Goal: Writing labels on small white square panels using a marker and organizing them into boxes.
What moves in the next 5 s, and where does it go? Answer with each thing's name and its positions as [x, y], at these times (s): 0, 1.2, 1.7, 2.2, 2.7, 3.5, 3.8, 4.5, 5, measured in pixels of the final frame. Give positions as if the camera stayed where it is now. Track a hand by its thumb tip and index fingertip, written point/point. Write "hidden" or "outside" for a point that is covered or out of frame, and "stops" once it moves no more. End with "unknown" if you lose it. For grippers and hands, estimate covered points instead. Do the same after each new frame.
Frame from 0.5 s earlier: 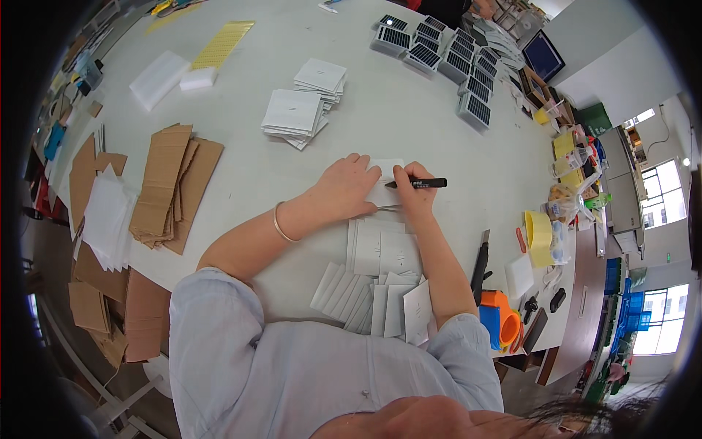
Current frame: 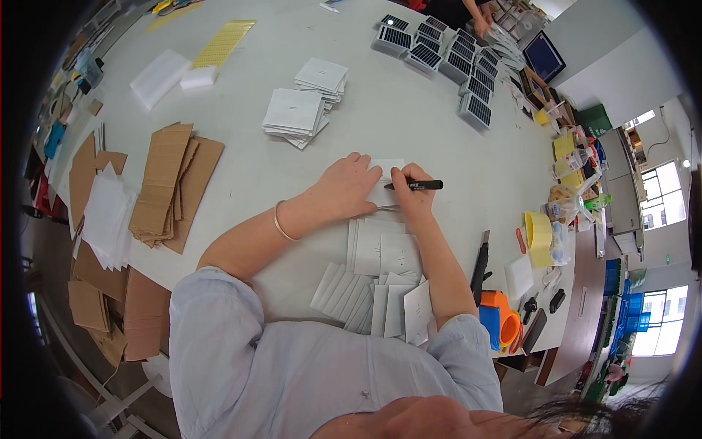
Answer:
black marker: [415, 185] [418, 183] [417, 184] [420, 179] [420, 182] [431, 182] [419, 179] stops
white square panel: hidden [382, 182] [382, 182] [381, 240] [380, 247] [380, 247] hidden hidden hidden
white square panel: hidden hidden hidden [382, 181] [382, 181] [386, 191] [382, 242] stops
left hand: [369, 208]/[368, 180] [371, 207]/[368, 179] [371, 205]/[371, 178] [364, 256]/[368, 225] [373, 208]/[370, 178] [374, 212]/[374, 182] [363, 257]/[365, 228] [371, 208]/[367, 179] [370, 205]/[370, 178]
right hand: [394, 170]/[401, 184] [396, 169]/[404, 183] [394, 170]/[402, 184] [398, 161]/[405, 176] [396, 166]/[404, 180] [409, 164]/[414, 181] [398, 162]/[405, 177] [396, 168]/[403, 182] [395, 169]/[403, 184]

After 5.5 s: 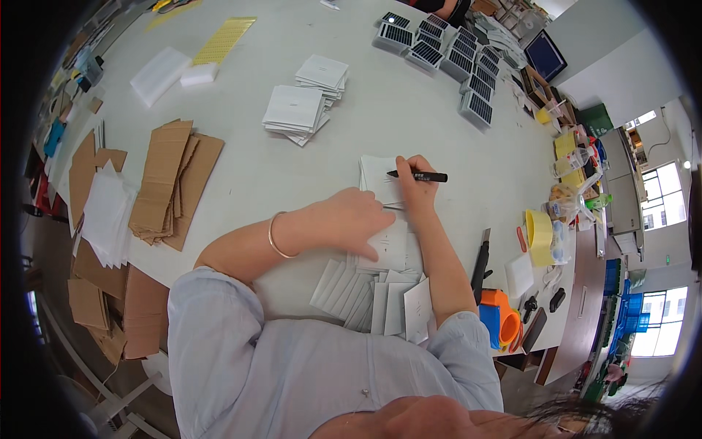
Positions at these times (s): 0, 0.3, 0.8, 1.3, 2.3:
left hand: [367, 250]/[370, 225] [376, 206]/[372, 178] [373, 202]/[370, 178] stops

